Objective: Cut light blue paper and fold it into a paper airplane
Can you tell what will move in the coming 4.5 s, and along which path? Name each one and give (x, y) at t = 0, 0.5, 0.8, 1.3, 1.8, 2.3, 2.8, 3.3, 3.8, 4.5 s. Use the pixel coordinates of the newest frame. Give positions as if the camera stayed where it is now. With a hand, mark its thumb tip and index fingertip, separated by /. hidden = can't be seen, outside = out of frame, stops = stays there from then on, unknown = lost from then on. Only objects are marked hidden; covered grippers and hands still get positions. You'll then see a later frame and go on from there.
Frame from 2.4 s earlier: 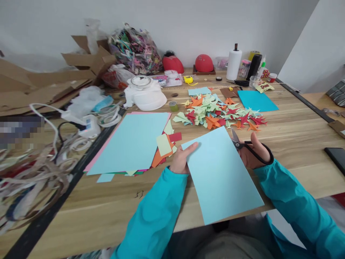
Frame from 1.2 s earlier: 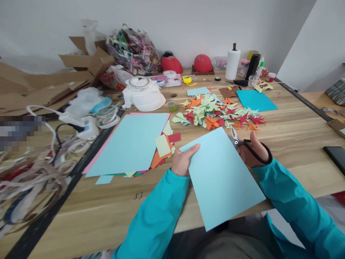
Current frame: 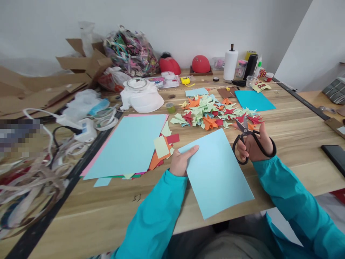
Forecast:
black-handled scissors: (248, 134) (250, 135) (258, 144) (268, 147) (272, 148) stops
light blue paper half-sheet: (217, 172) (213, 168) (213, 168) (210, 166) (218, 162) (221, 155) (223, 154) (230, 156) (229, 157) (223, 162)
light blue paper half-sheet: hidden hidden hidden hidden hidden hidden (202, 159) (166, 154) (163, 153) (163, 153)
left hand: (200, 146)/(197, 146) (201, 145)/(199, 143) (202, 148)/(200, 144) (199, 152)/(197, 145) (204, 152)/(201, 144) (200, 160)/(202, 155) (186, 158)/(185, 153) (159, 155)/(162, 149) (199, 166)/(211, 156) (203, 172)/(213, 166)
right hand: (260, 122)/(230, 129) (246, 135)/(245, 124) (255, 148)/(258, 141) (270, 149)/(269, 144) (231, 151)/(230, 156) (238, 143)/(237, 152) (238, 144)/(238, 150) (245, 142)/(245, 147) (243, 142)/(243, 147) (243, 161)/(235, 157)

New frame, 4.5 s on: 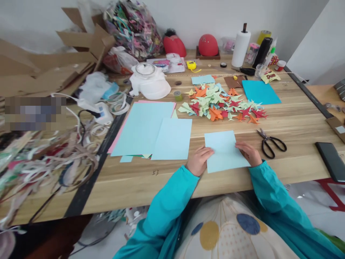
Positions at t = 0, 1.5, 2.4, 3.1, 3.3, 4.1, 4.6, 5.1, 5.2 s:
light blue paper half-sheet: (225, 151) (220, 142) (221, 145) (221, 145) (221, 145) (221, 145) (218, 143) stops
left hand: (207, 157)/(216, 153) (209, 147)/(205, 138) (224, 155)/(223, 143) stops
right hand: (242, 152)/(235, 147) (233, 141)/(237, 147) (234, 142)/(235, 143) (233, 141)/(235, 142) (233, 142)/(235, 142) (233, 142)/(234, 141) (232, 141)/(233, 138) stops

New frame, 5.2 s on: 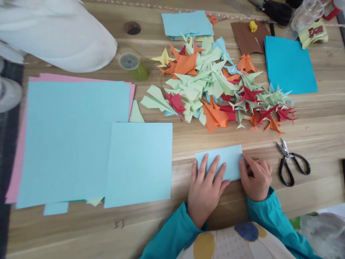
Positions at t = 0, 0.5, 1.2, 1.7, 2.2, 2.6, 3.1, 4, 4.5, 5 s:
right hand: (241, 162)/(243, 156) (242, 164)/(245, 156) (243, 162)/(244, 159) (249, 168)/(250, 164) (249, 170)/(251, 167) (248, 169)/(248, 165) (248, 169)/(246, 165) (245, 170)/(244, 167) (241, 165)/(243, 155) (239, 157)/(242, 146)

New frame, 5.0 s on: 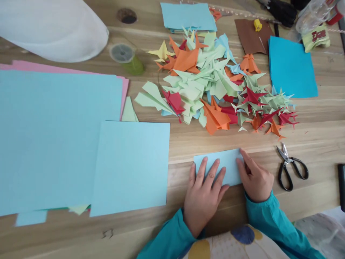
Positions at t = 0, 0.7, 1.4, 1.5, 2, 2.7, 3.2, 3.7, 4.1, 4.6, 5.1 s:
light blue paper half-sheet: (219, 169) (220, 169) (222, 167) (222, 167) (222, 167) (223, 165) (222, 163) stops
left hand: (227, 186)/(227, 170) (228, 188)/(227, 169) (229, 189)/(227, 170) (229, 189)/(227, 170) (229, 188)/(227, 170) (225, 182)/(227, 168) (226, 180)/(225, 165) (225, 180)/(225, 164) (226, 175)/(225, 165) (223, 180)/(224, 165) (209, 185)/(220, 167)
right hand: (239, 161)/(242, 149) (240, 160)/(244, 149) (241, 158)/(246, 148) (241, 158)/(246, 148) (240, 158)/(245, 148) (228, 176)/(242, 147) (226, 173)/(241, 148) (226, 173)/(240, 150) (228, 179)/(241, 151) (229, 177)/(239, 148) (242, 170)/(240, 140)

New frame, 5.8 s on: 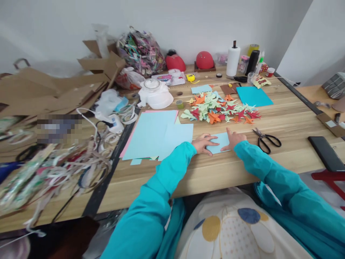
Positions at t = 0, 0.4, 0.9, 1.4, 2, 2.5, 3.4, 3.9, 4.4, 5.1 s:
light blue paper half-sheet: (218, 142) (220, 142) (218, 136) (218, 137) (218, 137) (218, 137) (212, 136) (219, 134) (213, 135) (213, 134)
left hand: (213, 156)/(219, 145) (213, 156)/(219, 145) (216, 146)/(220, 143) (219, 150)/(218, 144) (207, 150)/(210, 145) (205, 150)/(209, 146) (216, 145)/(214, 148) (203, 141)/(206, 140) (216, 144)/(218, 144) (207, 139)/(211, 139)
right hand: (220, 149)/(227, 129) (232, 149)/(233, 129) (229, 147)/(226, 138) (225, 147)/(225, 146) (233, 145)/(231, 145) (234, 146)/(232, 145) unknown

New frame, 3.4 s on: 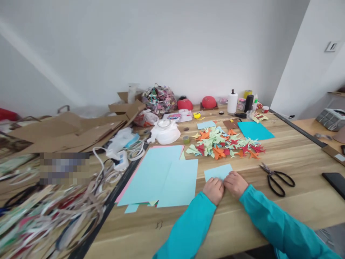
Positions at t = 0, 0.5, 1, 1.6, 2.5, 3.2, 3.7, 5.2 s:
light blue paper half-sheet: (218, 173) (225, 171) (219, 173) (219, 172) (222, 169) (218, 175) (222, 188) (218, 182)
left hand: (223, 184)/(221, 188) (210, 180)/(212, 179) (224, 183)/(225, 183) (214, 179)/(218, 178) (211, 177)/(213, 174) (214, 174)/(210, 171) (215, 179)/(216, 182) (209, 172)/(209, 173)

